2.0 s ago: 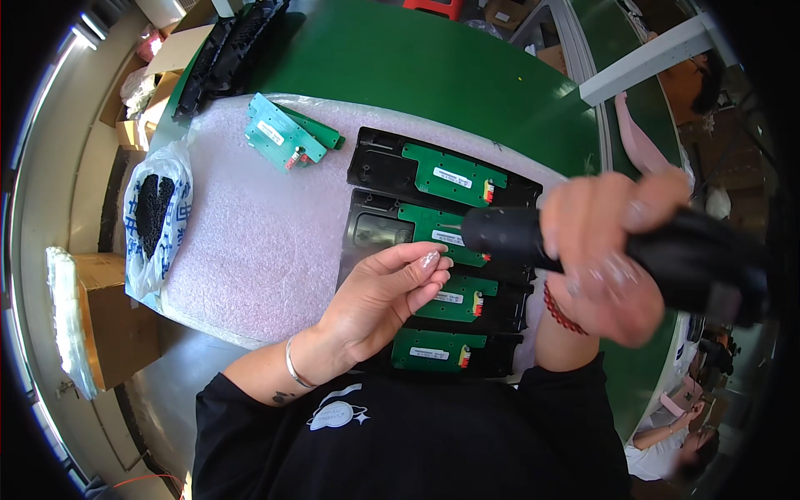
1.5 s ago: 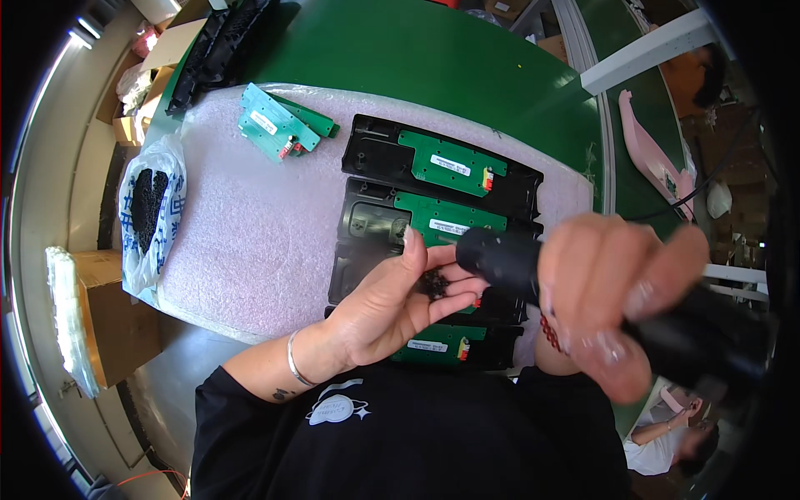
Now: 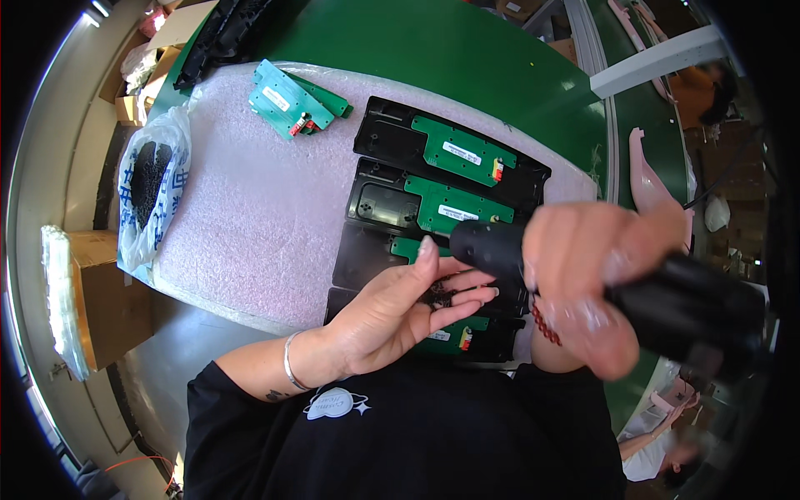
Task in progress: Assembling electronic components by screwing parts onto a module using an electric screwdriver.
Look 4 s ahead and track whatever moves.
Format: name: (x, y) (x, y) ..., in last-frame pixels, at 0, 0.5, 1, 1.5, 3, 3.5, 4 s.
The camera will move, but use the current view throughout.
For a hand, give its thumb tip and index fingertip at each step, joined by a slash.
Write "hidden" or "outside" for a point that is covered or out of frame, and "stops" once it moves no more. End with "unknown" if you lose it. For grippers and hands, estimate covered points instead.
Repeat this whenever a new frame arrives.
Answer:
black electric screwdriver: (609, 285) (568, 206) (554, 200) (622, 333) (641, 308) (638, 307) (609, 198)
handful of small black screws: (438, 296) hidden hidden hidden hidden (462, 293) hidden
left hand: (440, 250)/(470, 260) (437, 287)/(458, 288) (433, 272)/(449, 264) (440, 253)/(457, 258) (451, 255)/(466, 254) (471, 244)/(497, 265) (463, 273)/(480, 282)
right hand: (568, 303)/(616, 252) (494, 204)/(519, 163) (464, 201)/(492, 170) (624, 424)/(689, 373) (657, 347)/(698, 302) (645, 342)/(685, 300) (571, 188)/(584, 156)

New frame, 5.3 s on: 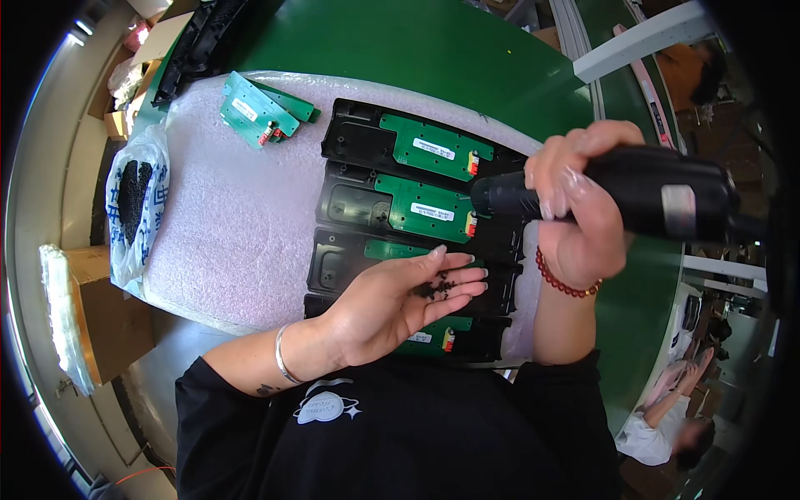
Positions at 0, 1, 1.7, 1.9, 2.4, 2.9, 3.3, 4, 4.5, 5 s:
black electric screwdriver: (604, 194) (635, 333) (627, 217) (618, 206) (610, 196) (618, 377) (603, 248) (585, 231) (597, 409) (583, 292)
handful of small black screws: (434, 289) hidden (443, 303) (443, 303) (442, 305) (441, 307) (440, 326) hidden hidden (425, 360)
left hand: (443, 249)/(474, 262) (436, 250)/(456, 247) (456, 267)/(480, 272) (452, 278)/(475, 275) (445, 269)/(460, 266) (448, 266)/(464, 278) (456, 286)/(480, 301) (436, 293)/(452, 303) (436, 286)/(452, 300) (441, 321)/(466, 334)
right hand: (584, 197)/(599, 152) (663, 413)/(712, 360) (620, 211)/(631, 177) (601, 191)/(610, 162) (584, 186)/(597, 164) (602, 474)/(671, 439) (570, 244)/(592, 206) (536, 223)/(555, 190) (584, 498)/(645, 465) (563, 285)/(581, 250)

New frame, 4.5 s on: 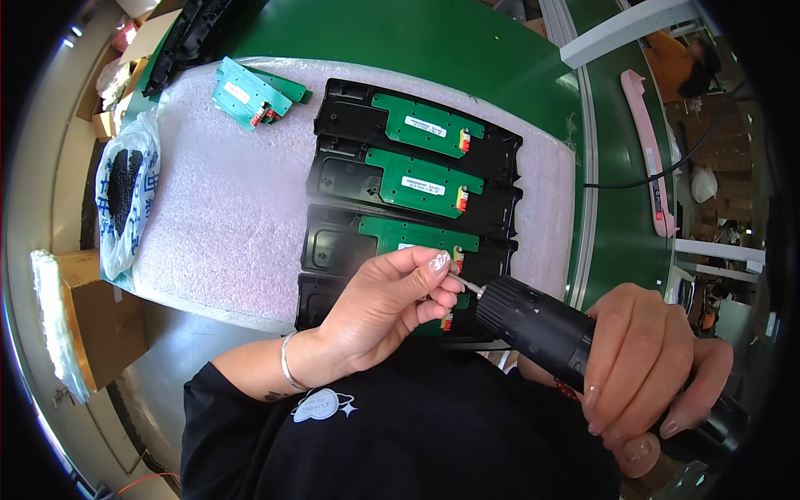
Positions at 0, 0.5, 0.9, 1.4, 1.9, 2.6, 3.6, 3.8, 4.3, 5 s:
black electric screwdriver: (612, 360) (583, 244) (569, 214) (601, 381) (584, 364) (594, 369) (567, 232) (573, 248) (602, 379) (610, 259)
handful of small black screws: hidden (424, 335) (425, 333) (426, 330) (427, 326) (429, 311) hidden hidden (442, 319) (451, 329)
left hand: (433, 255)/(450, 269) (439, 293)/(465, 307) (436, 303)/(452, 304) (432, 278)/(447, 286) (430, 279)/(455, 297) (437, 266)/(463, 277) (449, 316)/(461, 314) (442, 297)/(456, 297) (453, 277)/(466, 293) (465, 294)/(488, 301)
right hand: (612, 458)/(671, 415) (563, 239)/(578, 202) (525, 207)/(536, 173) (617, 473)/(672, 442) (575, 442)/(633, 401) (600, 447)/(653, 409) (522, 228)/(534, 192) (545, 258)/(566, 215) (590, 466)/(651, 425) (595, 251)/(615, 218)

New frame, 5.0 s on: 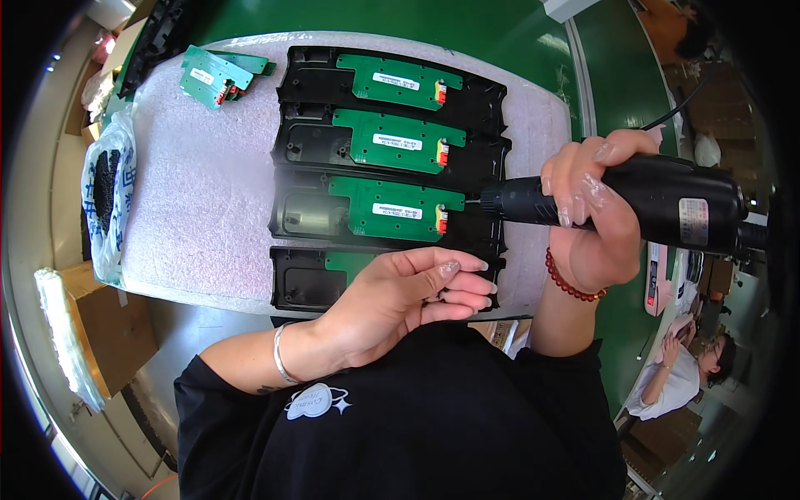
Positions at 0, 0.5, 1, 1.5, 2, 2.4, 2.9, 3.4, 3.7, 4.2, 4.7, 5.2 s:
black electric screwdriver: (612, 201) (604, 193) (594, 181) (604, 378) (590, 255) (567, 241) (588, 388) (537, 252) (519, 245) (557, 370) (497, 368) (437, 229)
handful of small black screws: (436, 297) hidden hidden hidden hidden hidden hidden (394, 319) hidden hidden hidden (371, 324)
left hand: (449, 257)/(476, 265) (443, 273)/(462, 274) (438, 273)/(455, 270) (428, 259)/(449, 269) (436, 292)/(462, 298) (428, 296)/(445, 291) (407, 268)/(426, 270) (403, 270)/(436, 287) (403, 297)/(425, 305) (376, 268)/(399, 270) (369, 271)/(400, 287) (376, 286)/(411, 300)
right hand: (593, 193)/(613, 152) (571, 181)/(582, 139) (550, 170)/(563, 137) (611, 492)/(671, 465) (539, 258)/(571, 209) (505, 241)/(533, 195) outside/(664, 468) (487, 262)/(532, 196) (451, 243)/(481, 190) (570, 492)/(673, 432) (492, 497)/(574, 470) (380, 225)/(390, 158)

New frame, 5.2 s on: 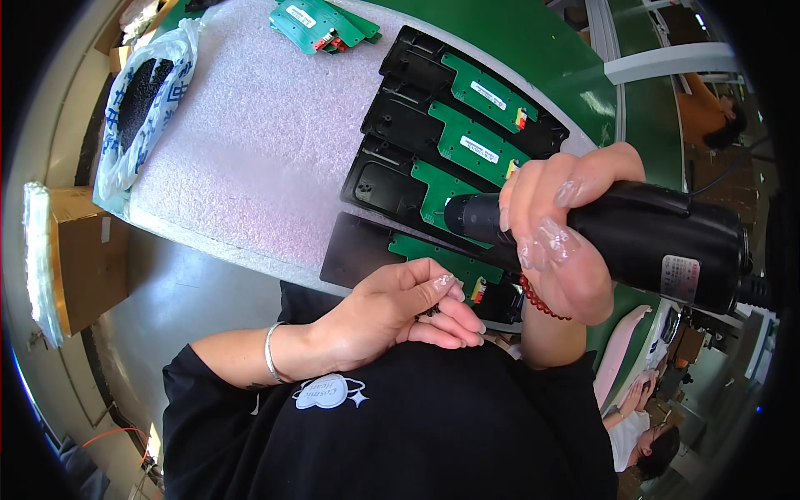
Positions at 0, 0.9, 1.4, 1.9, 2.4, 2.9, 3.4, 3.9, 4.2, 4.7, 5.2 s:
black electric screwdriver: (598, 234) (641, 346) (639, 336) (618, 200) (613, 190) (641, 322) (613, 170) (619, 173) (646, 312) (636, 320) (577, 124)
handful of small black screws: (429, 312) hidden hidden (457, 290) (456, 287) (455, 285) (454, 283) hidden hidden hidden hidden
left hand: (444, 277)/(471, 296) (452, 230)/(468, 241) (458, 244)/(472, 253) (467, 257)/(492, 263) (455, 247)/(471, 243) (454, 228)/(476, 239) (461, 248)/(487, 258) (449, 244)/(460, 242) (441, 232)/(457, 225) (431, 240)/(455, 247) (439, 256)/(467, 259)
right hand: (545, 219)/(577, 174) (673, 451)/(709, 409) (661, 440)/(704, 384) (592, 186)/(609, 145) (576, 182)/(603, 148) (648, 437)/(710, 378) (588, 153)/(600, 116) (602, 174)/(621, 134) (682, 424)/(732, 368) (668, 434)/(725, 369) (527, 110)/(536, 65)

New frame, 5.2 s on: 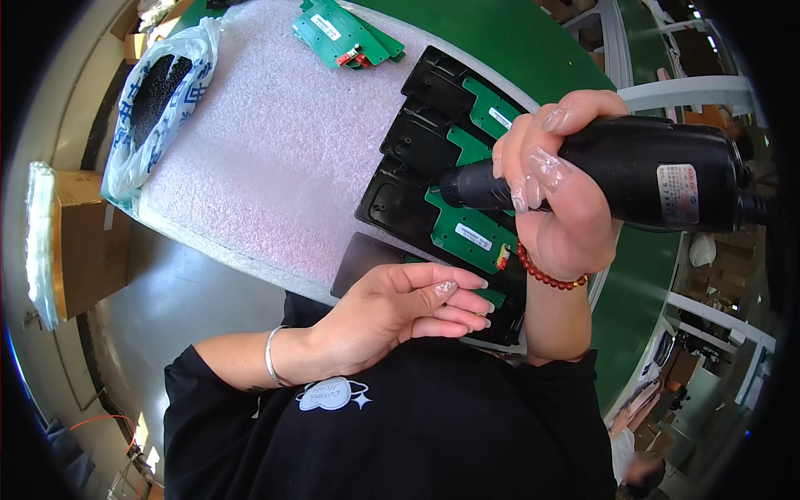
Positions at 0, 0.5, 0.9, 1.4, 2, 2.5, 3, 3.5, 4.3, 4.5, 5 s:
black electric screwdriver: (594, 176) (625, 173) (667, 441) (636, 412) (544, 322) (462, 282) (633, 409) (605, 434) (623, 356) (620, 344) (603, 339)
left hand: (448, 281)/(474, 284) (421, 262)/(432, 253) (404, 252)/(420, 246) (413, 319)/(446, 316) (455, 344)/(466, 348) (449, 307)/(458, 288) (426, 289)/(442, 269) (431, 291)/(454, 271) (431, 333)/(442, 337) (434, 321)/(447, 325) (423, 312)/(426, 319)
right hand: (549, 158)/(563, 115) (540, 180)/(568, 138) (632, 466)/(655, 455) (544, 425)/(627, 384) (514, 312)/(539, 262) (410, 321)/(443, 308) (577, 443)/(621, 425) (562, 449)/(605, 442) (574, 384)/(621, 405) (568, 381)/(620, 381) (560, 374)/(603, 359)

